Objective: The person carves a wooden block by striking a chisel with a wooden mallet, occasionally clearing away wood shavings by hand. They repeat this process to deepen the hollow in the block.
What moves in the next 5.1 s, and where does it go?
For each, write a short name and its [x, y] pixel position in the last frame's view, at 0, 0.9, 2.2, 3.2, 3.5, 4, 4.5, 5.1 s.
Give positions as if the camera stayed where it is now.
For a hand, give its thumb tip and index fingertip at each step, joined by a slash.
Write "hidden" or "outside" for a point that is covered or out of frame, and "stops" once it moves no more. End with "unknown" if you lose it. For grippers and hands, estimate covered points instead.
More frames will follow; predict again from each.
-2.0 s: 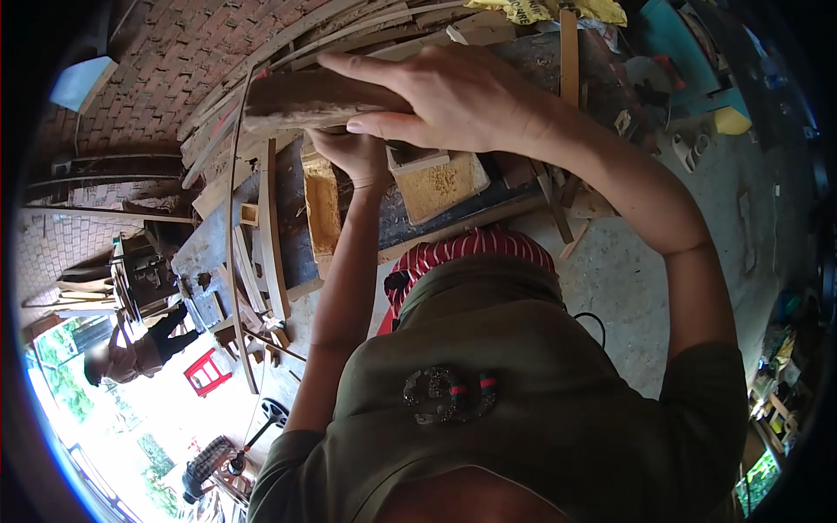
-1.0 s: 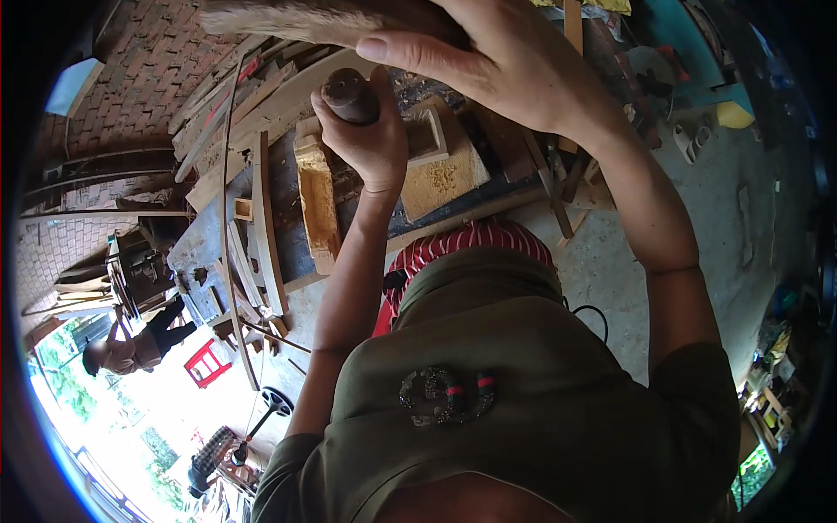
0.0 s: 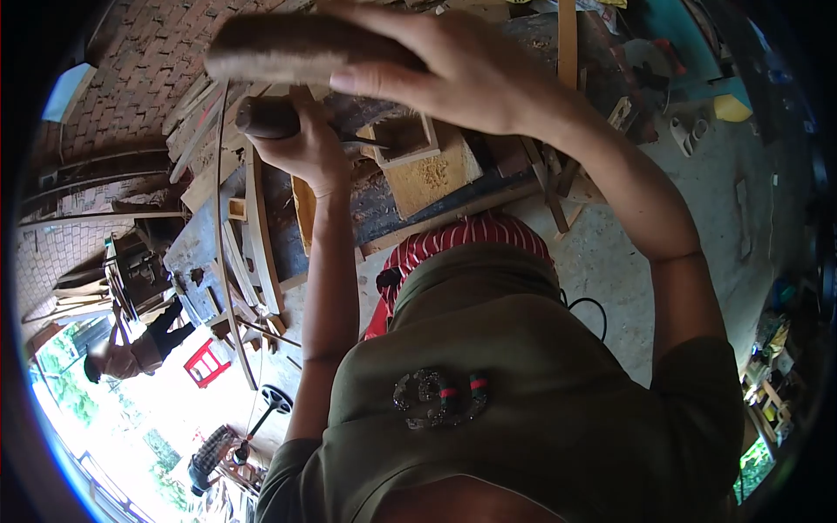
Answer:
wooden mallet: [320, 47] [273, 116] [398, 62] [388, 36] [401, 22] [311, 68] [322, 78] [346, 94]
wooden-handled chisel: [281, 122] [296, 144] [261, 100] [335, 91] [364, 88] [356, 131] [338, 128] [334, 126]
left hand: [306, 83]/[277, 96] [340, 97]/[279, 106] [273, 63]/[272, 75] [380, 82]/[341, 77] [408, 90]/[356, 76] [409, 124]/[343, 96] [394, 112]/[347, 93] [377, 107]/[323, 96]
right hand: [340, 90]/[327, 16] [297, 125]/[269, 48] [421, 102]/[427, 45] [417, 79]/outside [411, 53]/outside [362, 113]/[346, 21] [356, 135]/[335, 42] [380, 138]/[365, 58]

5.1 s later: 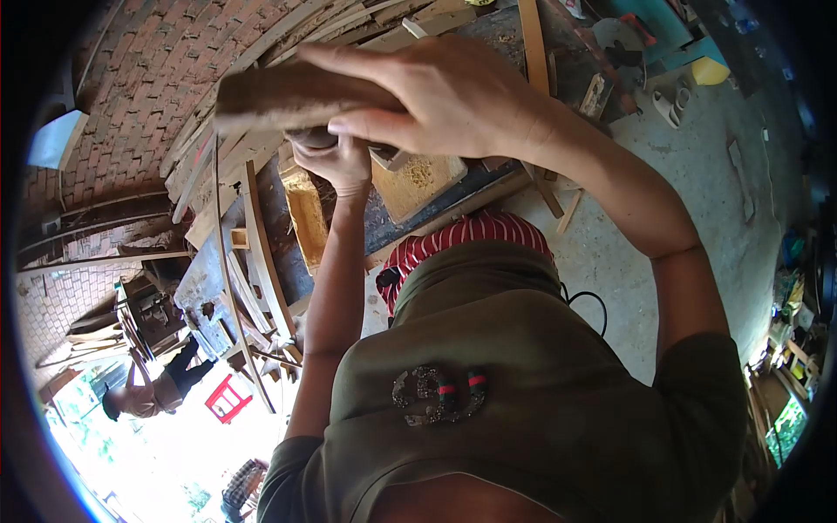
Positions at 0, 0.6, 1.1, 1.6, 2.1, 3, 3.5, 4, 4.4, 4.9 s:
wooden mallet: [311, 97] [316, 95] [331, 75] [390, 69] [281, 34] [368, 71] [387, 61] [305, 93] [326, 80] [369, 55]
wooden-handled chisel: [314, 137] [331, 134] [306, 116] [287, 97] [309, 105] [266, 111] [302, 83] [326, 144] [326, 147] [284, 112]
left hand: [351, 114]/[301, 112] [367, 109]/[317, 102] [335, 89]/[304, 82] [309, 72]/[306, 84] [347, 91]/[323, 91] [286, 76]/[282, 96] [323, 68]/[309, 76] [362, 120]/[309, 108] [357, 121]/[322, 121] [311, 82]/[294, 99]
right hand: [346, 130]/[325, 65] [338, 115]/[311, 39] [359, 116]/[346, 50] [413, 108]/[413, 47] [335, 109]/[324, 29] [394, 108]/[392, 42] [406, 101]/[410, 34] [344, 125]/[316, 57] [358, 111]/[337, 45] [398, 95]/[396, 23]

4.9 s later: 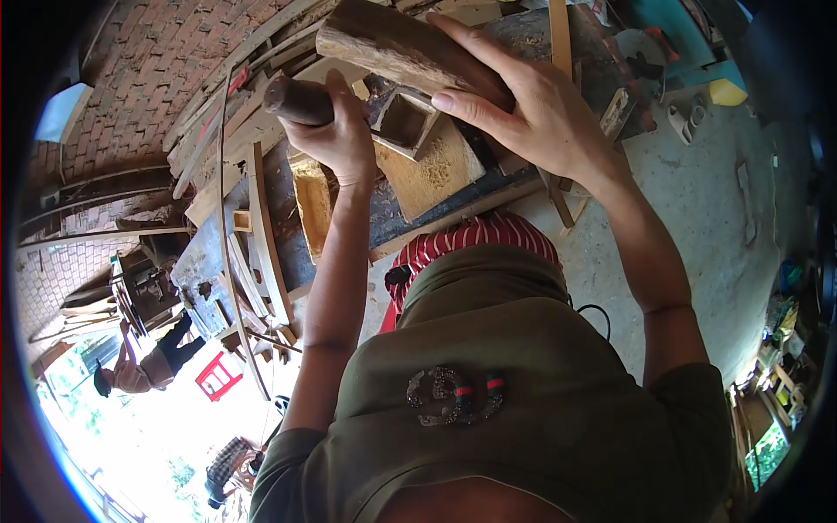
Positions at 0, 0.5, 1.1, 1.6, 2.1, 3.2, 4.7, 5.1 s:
wooden mallet: [413, 55] [396, 13] [369, 33] [335, 81] [352, 44] [380, 72] [504, 11] [450, 88]
wooden-handled chisel: [306, 103] [353, 90] [334, 86] [337, 121] [306, 97] [282, 127] [456, 109] [440, 106]
left hand: [339, 73]/[318, 90] [394, 82]/[377, 84] [372, 66]/[370, 69] [367, 89]/[349, 79] [343, 77]/[343, 79] [299, 98]/[299, 110] [474, 113]/[443, 88] [454, 103]/[427, 87]
right hand: [442, 105]/[446, 23] [398, 62]/outside [396, 82]/outside [369, 115]/[350, 46] [378, 94]/[371, 11] [408, 117]/[401, 41] [497, 91]/[486, 14] [470, 135]/[464, 38]

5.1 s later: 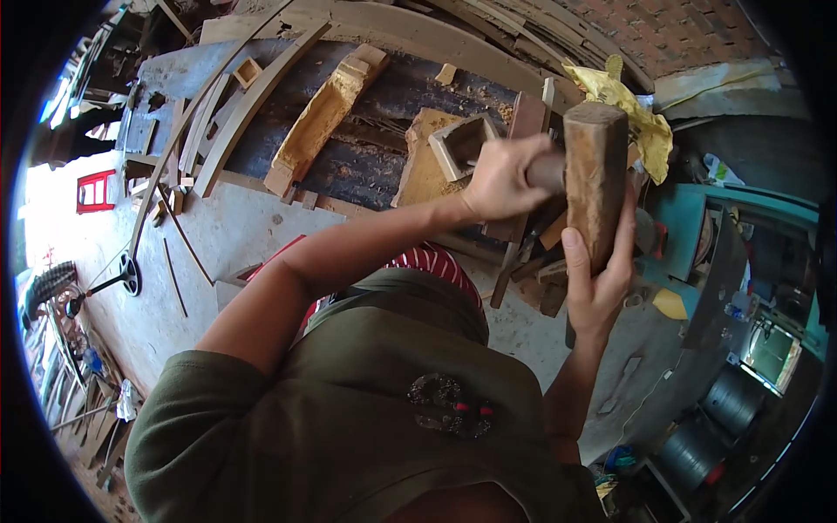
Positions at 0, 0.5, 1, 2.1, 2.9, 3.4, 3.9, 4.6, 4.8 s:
wooden mallet: [595, 190] [640, 198] [626, 200] [605, 215] [574, 150] [560, 157] [574, 185] [580, 174] [660, 183]
wooden-handled chisel: [544, 171] [535, 113] [551, 189] [544, 98] [521, 147] [450, 80] [458, 78] [486, 91] [521, 136]
left hand: [554, 179]/[552, 152] [562, 131]/[540, 111] [557, 199]/[552, 175] [583, 127]/[557, 100] [552, 159]/[552, 126] [492, 82]/[469, 78] [466, 39]/[446, 42] [526, 103]/[504, 92] [544, 156]/[538, 129]
right hand: [580, 228]/[631, 176] [612, 236]/[652, 193] [605, 239]/[657, 190] [581, 238]/[625, 207] [566, 202]/[639, 147] [534, 200]/[600, 147] [551, 217]/[608, 177] [559, 208]/[613, 167] [600, 212]/[677, 163]

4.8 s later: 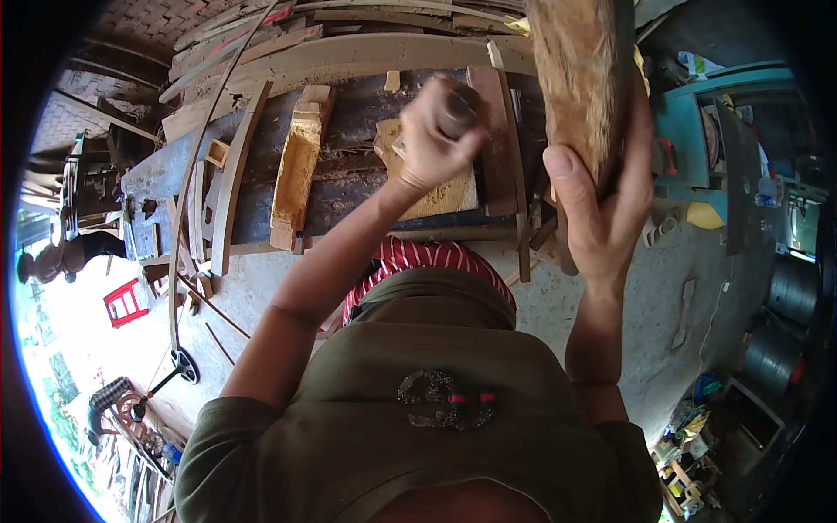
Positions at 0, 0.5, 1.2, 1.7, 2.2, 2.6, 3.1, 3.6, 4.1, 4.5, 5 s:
wooden mallet: [585, 92] [552, 118] [556, 106] [593, 85] [490, 74] [506, 86] [532, 109] [518, 85] [510, 93] [486, 87] [539, 92]
wooden-handled chisel: [454, 112] [440, 56] [486, 75] [474, 88] [454, 98] [447, 104] [450, 65] [445, 80] [421, 85] [429, 104] [445, 104]
left hand: [485, 121]/[466, 98] [482, 66]/[462, 73] [512, 99]/[500, 97] [501, 110]/[496, 94] [492, 112]/[492, 88] [483, 119]/[479, 95] [484, 76]/[473, 90] [479, 90]/[473, 100] [458, 105]/[451, 108] [465, 106]/[460, 105] [470, 128]/[463, 117]
right hand: [530, 153]/[597, 62] [534, 166]/[585, 94] [534, 156]/[590, 86] [548, 128]/[610, 45] [496, 127]/[538, 42] [500, 141]/[547, 67] [520, 159]/[568, 93] [516, 139]/[571, 59] [503, 151]/[553, 73] [499, 148]/[534, 71] [523, 148]/[572, 65]

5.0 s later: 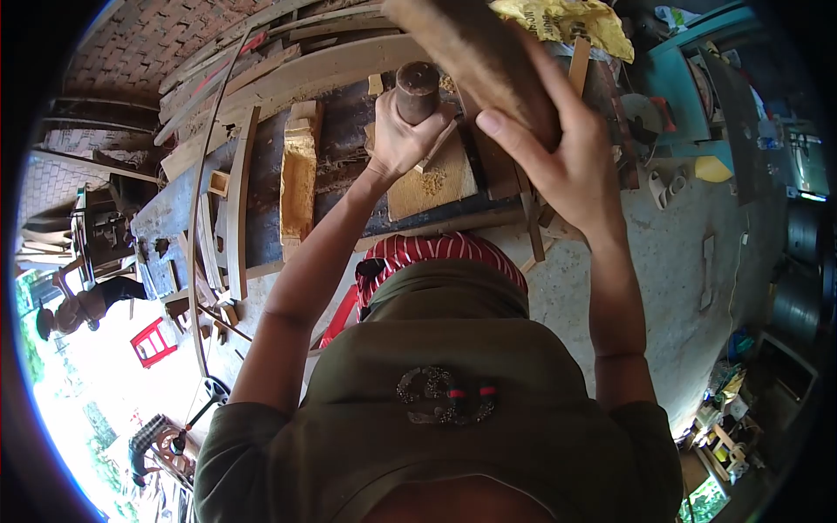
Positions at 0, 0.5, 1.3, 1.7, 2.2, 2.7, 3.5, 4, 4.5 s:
wooden mallet: [490, 59] [425, 87] [528, 75] [509, 47] [447, 60] [502, 60] [458, 90] [472, 78] [401, 52]
wooden-handled chisel: [417, 94] [415, 128] [394, 64] [424, 73] [368, 76] [395, 66] [335, 70] [358, 78] [374, 99]
left hand: [446, 113]/[438, 103] [450, 123]/[445, 110] [436, 73]/[425, 84] [455, 88]/[447, 92] [402, 78]/[401, 83] [432, 82]/[422, 87] [370, 53]/[368, 70] [393, 60]/[379, 67] [416, 99]/[381, 86]
right hand: [487, 117]/[519, 25] [460, 140]/[479, 48] [509, 116]/[548, 34] [475, 93]/[504, 14] [461, 114]/[485, 43] [482, 94]/outside [464, 133]/[487, 64] [473, 123]/[503, 49] [425, 103]/outside

